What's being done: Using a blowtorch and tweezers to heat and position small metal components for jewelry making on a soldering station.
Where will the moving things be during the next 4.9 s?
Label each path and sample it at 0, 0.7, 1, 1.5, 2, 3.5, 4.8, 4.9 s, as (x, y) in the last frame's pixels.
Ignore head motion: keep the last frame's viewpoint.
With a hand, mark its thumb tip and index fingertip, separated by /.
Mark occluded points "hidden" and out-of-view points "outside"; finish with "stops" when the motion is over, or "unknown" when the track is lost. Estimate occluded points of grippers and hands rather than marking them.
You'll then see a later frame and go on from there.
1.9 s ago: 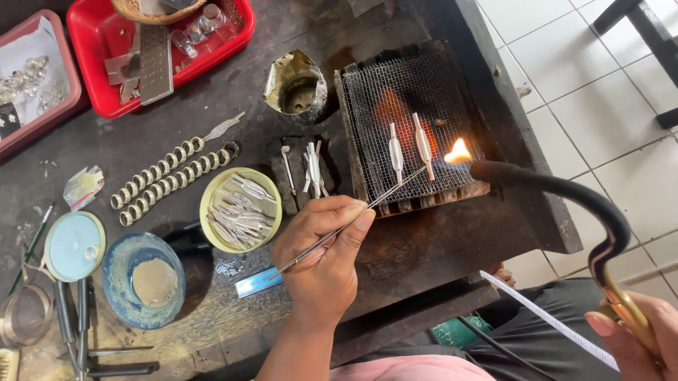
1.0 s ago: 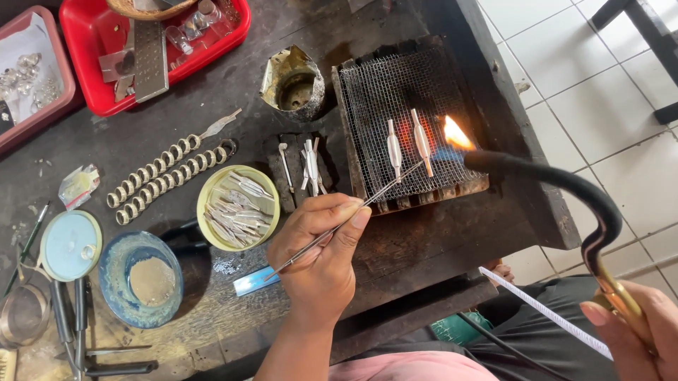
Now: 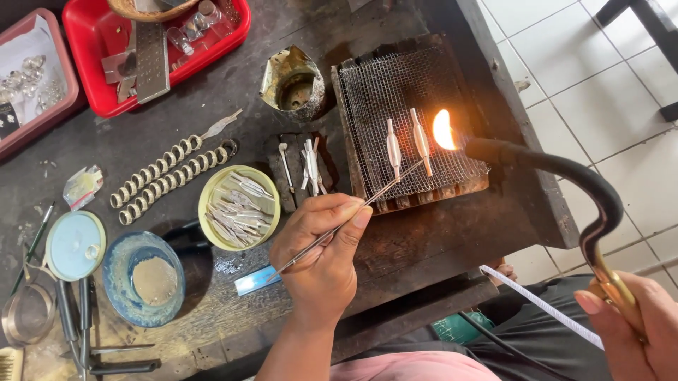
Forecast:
gas blowtorch with curved neck: (597, 188) (605, 203) (620, 200) (626, 188) (601, 201) (604, 197) (624, 200) (620, 203)
steel tweezers: (345, 219) (346, 217) (346, 219) (343, 234) (342, 230) (347, 224) (351, 219) (352, 219)
left hand: (365, 211)/(357, 214) (363, 209)/(355, 214) (364, 211)/(356, 214) (366, 224)/(352, 229) (361, 219)/(349, 227) (369, 212)/(357, 220) (374, 207)/(362, 213) (375, 207)/(362, 213)
right hand: (580, 297)/(589, 292) (588, 313)/(601, 301) (600, 313)/(611, 301) (600, 311)/(613, 296) (589, 314)/(602, 301) (584, 307)/(600, 296) (592, 313)/(601, 300) (587, 314)/(598, 303)

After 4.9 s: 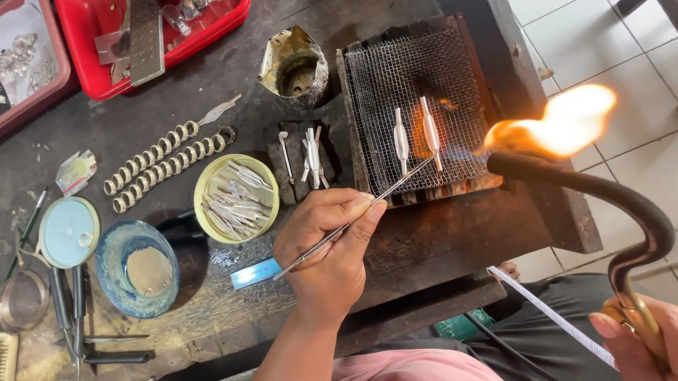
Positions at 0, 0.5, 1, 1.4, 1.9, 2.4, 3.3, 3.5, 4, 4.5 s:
gas blowtorch with curved neck: (641, 206) (637, 207) (655, 160) (623, 189) (642, 158) (637, 159) (619, 203) (658, 196) (624, 203) (639, 198)
steel tweezers: (354, 217) (354, 217) (350, 211) (316, 174) (328, 158) (332, 157) (343, 215) (347, 221) (351, 217) (353, 215)
thin solder strip: hidden hidden hidden (407, 116) (412, 106) (415, 105) hidden hidden hidden hidden
left hand: (379, 205)/(365, 211) (379, 205)/(368, 210) (368, 205)/(355, 211) (336, 165)/(329, 168) (350, 147)/(346, 149) (352, 146)/(347, 147) (364, 203)/(355, 206) (370, 210)/(359, 215) (376, 205)/(365, 210) (375, 202)/(367, 208)
right hand: (598, 322)/(610, 310) (597, 323)/(608, 313) (630, 320)/(634, 306) (601, 306)/(609, 297) (598, 289)/(603, 287) (597, 290)/(603, 281) (601, 312)/(612, 303) (609, 314)/(620, 302) (597, 317)/(611, 306) (598, 316)/(611, 309)

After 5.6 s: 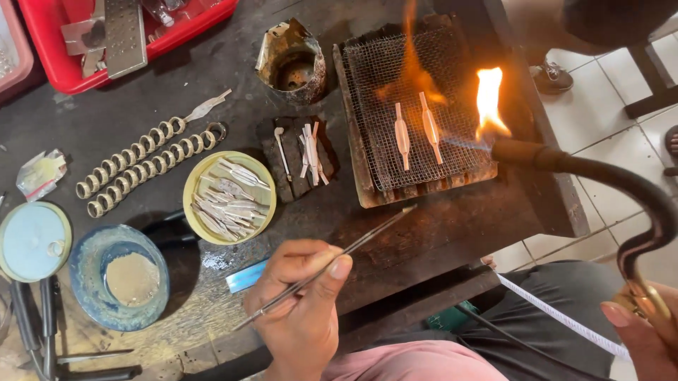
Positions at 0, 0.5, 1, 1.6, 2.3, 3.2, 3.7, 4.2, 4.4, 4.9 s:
gas blowtorch with curved neck: (646, 194) (661, 205) (633, 192) (603, 133) (589, 157) (622, 144) (620, 150) (635, 125) (618, 149) (632, 183)
steel tweezers: (321, 271) (322, 292) (320, 292) (323, 291) (317, 209) (343, 136) (344, 138) (325, 153) (316, 245) (325, 301)
thin solder strip: (409, 208) (416, 240) (416, 241) (415, 239) (417, 152) (423, 100) (425, 103) (412, 105) (410, 184) (406, 241)
left hand: (343, 261)/(329, 262) (348, 283)/(333, 284) (346, 280)/(334, 284) (348, 281)/(332, 283) (344, 201)/(337, 200) (368, 125)/(360, 127) (369, 125)/(361, 127) (350, 145)/(339, 145) (341, 232)/(334, 233) (351, 288)/(345, 293)
right hand: (607, 306)/(620, 300) (619, 322)/(633, 338) (611, 319)/(625, 310) (589, 278)/(597, 269) (589, 282)/(596, 279) (591, 271)/(597, 261) (590, 270)/(593, 262) (601, 269)/(605, 262) (597, 272)/(602, 265) (595, 314)/(605, 305)

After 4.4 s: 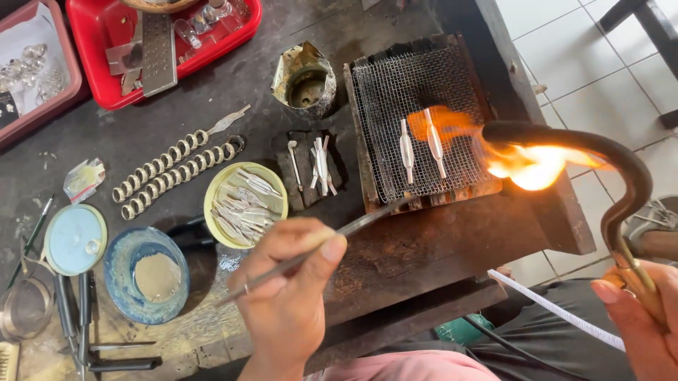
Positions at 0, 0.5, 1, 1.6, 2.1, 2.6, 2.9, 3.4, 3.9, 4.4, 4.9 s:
gas blowtorch with curved neck: (626, 164) (637, 200) outside (672, 227) outside (670, 131) (672, 128) (677, 141) (672, 143) (647, 136) (581, 126)
steel tweezers: (312, 252) (324, 305) (316, 299) (304, 278) (345, 205) (354, 188) (357, 188) (383, 230) (378, 250) (305, 201) (219, 221)
tapered silver jewelry piece: (435, 143) (435, 143) (435, 143) (435, 143) (435, 143) (435, 143) (438, 143) (446, 133) (434, 143) (393, 148) (301, 165)
thin solder strip: (409, 196) (407, 250) (399, 243) stops
left hand: (336, 241)/(330, 241) (348, 293)/(343, 299) (341, 288)/(329, 286) (317, 275)/(317, 257) (357, 201)/(354, 194) (366, 180)/(365, 178) (367, 181)/(369, 178) (397, 226)/(387, 219) (398, 238)/(386, 232) (312, 193)/(313, 192) (232, 208)/(233, 212)
right hand: (602, 289)/(609, 282) (598, 331)/(610, 323) (599, 326)/(607, 323) (606, 293)/(605, 287) (593, 289)/(588, 289) (592, 283)/(586, 289) (595, 285)/(589, 284) (589, 289)/(582, 293) (586, 291)/(577, 297) (584, 290)/(580, 294) (576, 280)/(576, 280)

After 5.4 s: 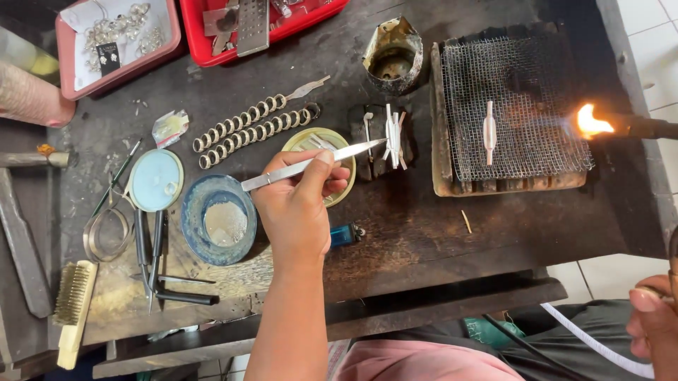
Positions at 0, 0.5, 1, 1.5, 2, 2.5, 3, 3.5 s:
gas blowtorch with curved neck: (659, 129) outside outside outside outside (672, 142) (655, 134) outside
steel tweezers: (314, 163) (366, 183) (407, 173) (410, 173) (451, 203) (325, 188) (327, 193) (400, 222)
tapered silver jewelry piece: (489, 132) (489, 132) (489, 132) (498, 132) (521, 121) (395, 119) (394, 135) hidden
left hand: (327, 152)/(323, 157) (378, 176)/(376, 175) (413, 168)/(412, 168) (419, 169)/(416, 168) (463, 204)/(456, 195) (336, 178)/(333, 175) (342, 182)/(338, 183) (415, 211)/(403, 204)
right hand: (639, 291)/(633, 294) (640, 295)/(634, 298) (642, 298)/(631, 300) (640, 298)/(631, 301) (642, 298)/(631, 304) (632, 294)/(623, 305) (644, 299)/(635, 298) (649, 307)/(643, 306)

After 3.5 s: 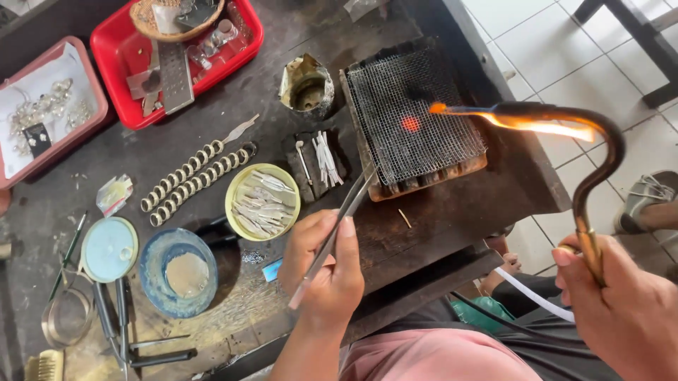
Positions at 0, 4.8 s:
steel tweezers: (333, 236) (180, 278)
left hand: (344, 223)/(332, 219) (180, 273)/(180, 269)

